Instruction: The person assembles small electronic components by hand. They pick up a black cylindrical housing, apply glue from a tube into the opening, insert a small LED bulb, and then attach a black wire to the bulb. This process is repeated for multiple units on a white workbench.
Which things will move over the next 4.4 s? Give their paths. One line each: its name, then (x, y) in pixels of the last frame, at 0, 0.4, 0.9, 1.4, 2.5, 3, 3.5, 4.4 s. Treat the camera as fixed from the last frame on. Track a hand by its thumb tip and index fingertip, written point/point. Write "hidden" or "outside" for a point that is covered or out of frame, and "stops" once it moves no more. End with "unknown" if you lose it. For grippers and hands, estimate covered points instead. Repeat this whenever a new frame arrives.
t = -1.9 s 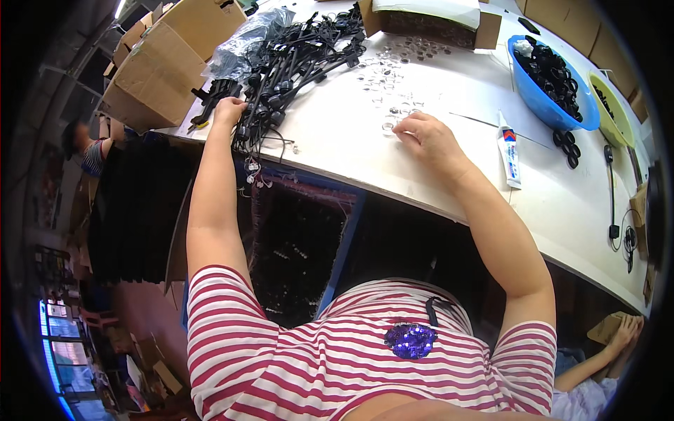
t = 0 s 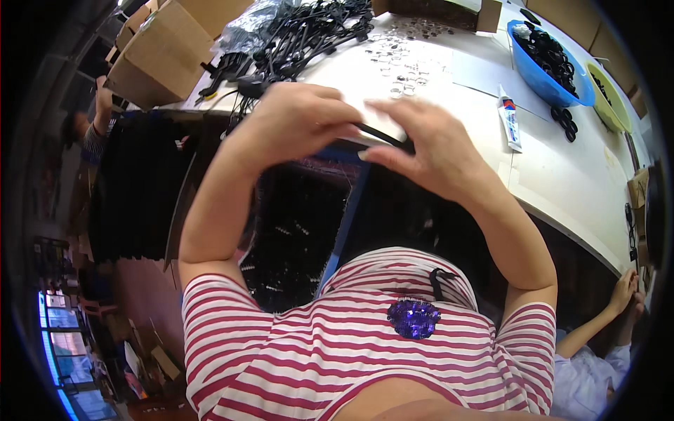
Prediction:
black gooseneck LED lamp with cord: (369, 131) (405, 169) (417, 190) (440, 203) (442, 227) (453, 228) stops
left hand: (346, 125)/(350, 111) (337, 131)/(373, 120) (387, 154)/(406, 128) (446, 211)/(451, 182) (432, 213)/(439, 205) (443, 221)/(442, 219) (443, 227)/(439, 224) (448, 226)/(446, 226)
right hand: (378, 143)/(384, 104) (423, 223)/(428, 228) (436, 237)/(435, 227) (431, 201)/(429, 181) (448, 231)/(446, 235) (459, 228)/(456, 233) (457, 229)/(456, 230) (459, 232)/(456, 226)

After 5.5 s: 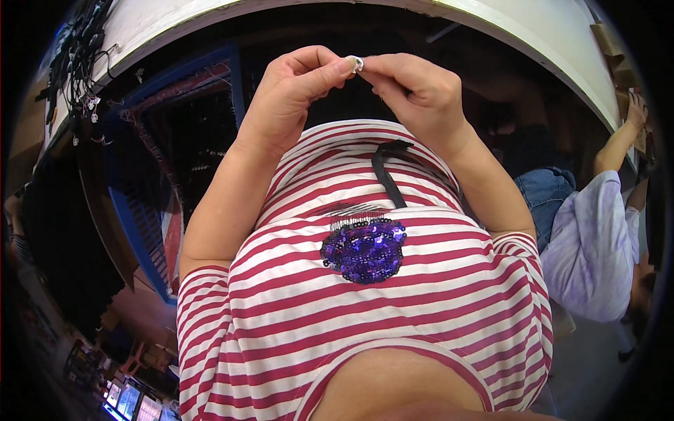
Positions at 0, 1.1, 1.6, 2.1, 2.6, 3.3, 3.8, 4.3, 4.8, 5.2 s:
black gooseneck LED lamp with cord: (356, 66) (301, 45) (273, 36) (312, 56) (317, 62) (310, 46) (310, 48) (309, 52) (311, 38) (300, 16)
white glue tube: hidden outside (384, 3) (377, 79) (382, 87) (463, 78) (459, 88) (406, 116) (437, 75) outside
left hand: (347, 65)/(347, 73) (339, 51)/(332, 50) (325, 36)/(317, 20) (366, 65)/(358, 43) (369, 73)/(364, 55) (371, 71)/(365, 27) (353, 59)/(366, 36) (341, 64)/(356, 42) (354, 52)/(352, 31) (326, 34)/(332, 7)
right hand: (369, 76)/(366, 63) outside outside (358, 56)/(380, 53) (362, 62)/(386, 67) (443, 20)/(427, 55) (406, 19)/(427, 85) (358, 59)/(355, 95) (386, 23)/(383, 62) outside

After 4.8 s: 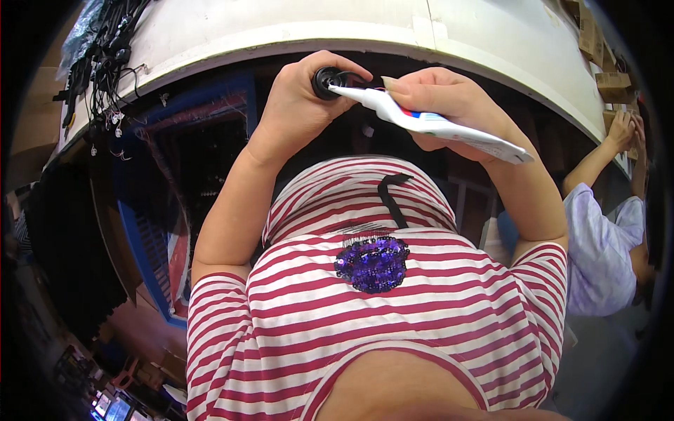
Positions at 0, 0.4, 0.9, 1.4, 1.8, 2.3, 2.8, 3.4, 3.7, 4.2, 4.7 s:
black gooseneck LED lamp with cord: (329, 84) (320, 64) (306, 49) (328, 64) (323, 70) (267, 53) (289, 95) (294, 102) (290, 80) (352, 76) (310, 98)
white glue tube: (432, 123) outside outside stops
small clear lens: hidden hidden hidden hidden hidden hidden outside outside (291, 1) (357, 68) (309, 95)
left hand: (365, 98)/(364, 79) (343, 83)/(347, 56) (333, 67)/(326, 15) (347, 69)/(337, 22) (354, 80)/(349, 25) (291, 73)/(286, 27) (301, 103)/(308, 84) (296, 115)/(308, 99) (287, 100)/(313, 75) (351, 95)/(355, 93) (319, 125)/(350, 91)
right hand: (394, 80)/(390, 112) outside (370, 124)/(367, 108) (341, 125)/(341, 127) (333, 139)/(342, 141) (346, 141)/(342, 129) outside outside (299, 8)/outside (373, 83)/(354, 57) outside

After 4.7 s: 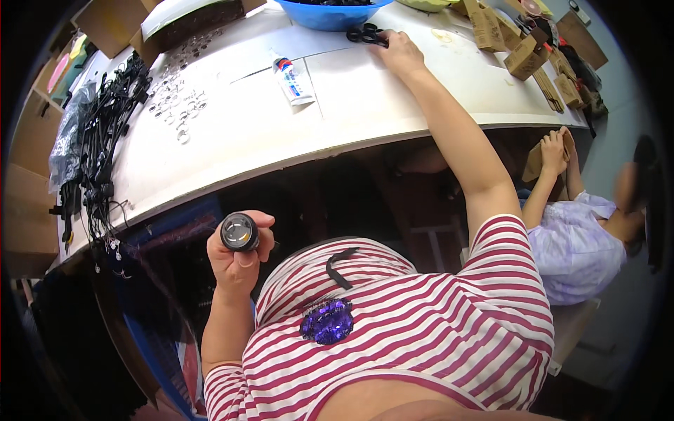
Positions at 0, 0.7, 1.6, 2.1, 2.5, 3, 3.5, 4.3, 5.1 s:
black gooseneck LED lamp with cord: (239, 233) (265, 208) (290, 220) (301, 217) (302, 215) (299, 229) (292, 227) (293, 218) (295, 211)
black ring cap: (379, 39) (277, 195) (299, 207) (307, 203) (307, 205) (312, 213) (309, 209) (311, 200) (304, 194)
left hand: (246, 251)/(267, 216) (287, 212)/(289, 195) (300, 225)/(302, 206) (304, 221)/(306, 203) (305, 221)/(300, 194) (314, 226)/(316, 211) (310, 225)/(313, 205) (312, 220)/(313, 198) (305, 212)/(305, 200)
right hand: (374, 44)/(387, 37) (292, 201)/(270, 182) (308, 228)/(286, 196) (315, 228)/(307, 194) (320, 222)/(299, 197) (326, 223)/(300, 199) (322, 222)/(298, 195) (318, 218)/(303, 183) (309, 214)/(313, 185)

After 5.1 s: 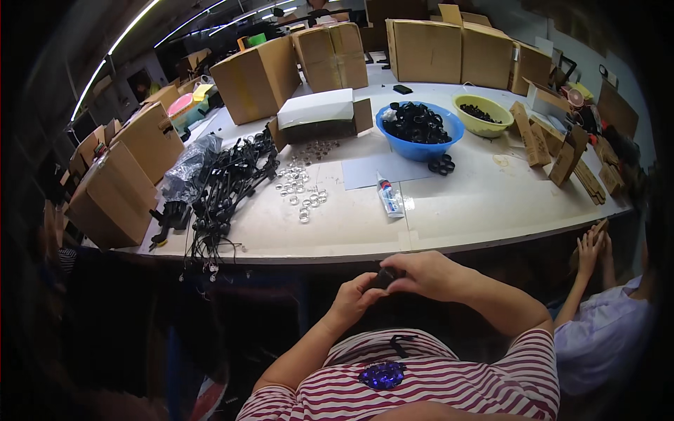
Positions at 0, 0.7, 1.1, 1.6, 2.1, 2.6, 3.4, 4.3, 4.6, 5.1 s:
black gooseneck LED lamp with cord: (383, 279) (387, 278) (354, 288) (378, 251) (547, 140) (504, 172) (506, 186) stops
black gooseneck LED lamp with cord: hidden hidden hidden hidden hidden hidden (228, 205) (189, 170) (195, 228) (347, 257)
black ring cap: (389, 275) (394, 271) (342, 232) (326, 205) (435, 165) (484, 148) hidden hidden hidden hidden
left hand: (384, 292)/(386, 283) (393, 287)/(392, 275) (353, 260)/(360, 250) (329, 249)/(335, 229) (330, 262)/(332, 247) (320, 274)/(323, 266) (235, 209)/(228, 204) (188, 180)/(197, 184) (197, 219)/(206, 220) (267, 260)/(271, 251)
right hand: (389, 288)/(395, 271) (396, 280)/(402, 265) (388, 302)/(381, 291) (421, 287)/(415, 283) (532, 92)/(528, 92) (513, 178)/(513, 178) (346, 207)/(341, 205) (342, 202)/(336, 199) (360, 184)/(361, 158) (371, 287)/(379, 284)

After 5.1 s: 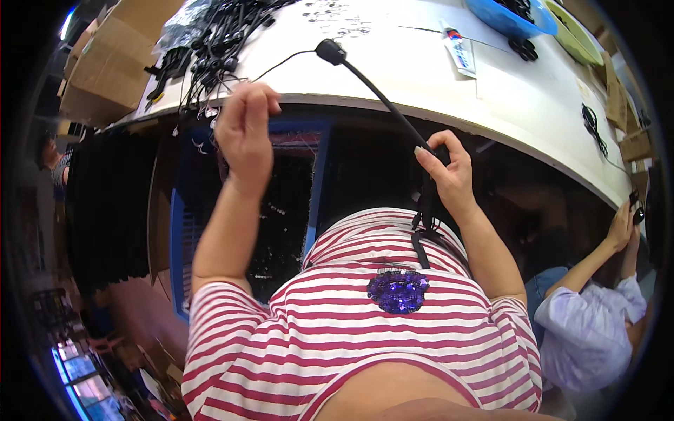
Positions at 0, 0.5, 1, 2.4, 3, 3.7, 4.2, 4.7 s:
black gooseneck LED lamp with cord: (392, 107) (388, 135) (303, 158) (396, 186) (391, 141) (391, 146) (389, 138) (397, 155)
left hand: (273, 93)/(283, 81) (282, 89)/(318, 48) (185, 155)/(202, 119) (402, 170)/(415, 155) (375, 140)/(377, 139) (382, 145)/(378, 147) (379, 138)/(383, 144) (389, 151)/(391, 156)
right hand: (416, 155)/(426, 154) (414, 169)/(415, 155) (383, 172)/(381, 167) (389, 168)/(385, 160) (408, 147)/(408, 149) (402, 149)/(405, 154) (401, 146)/(397, 147) (402, 155)/(399, 152)

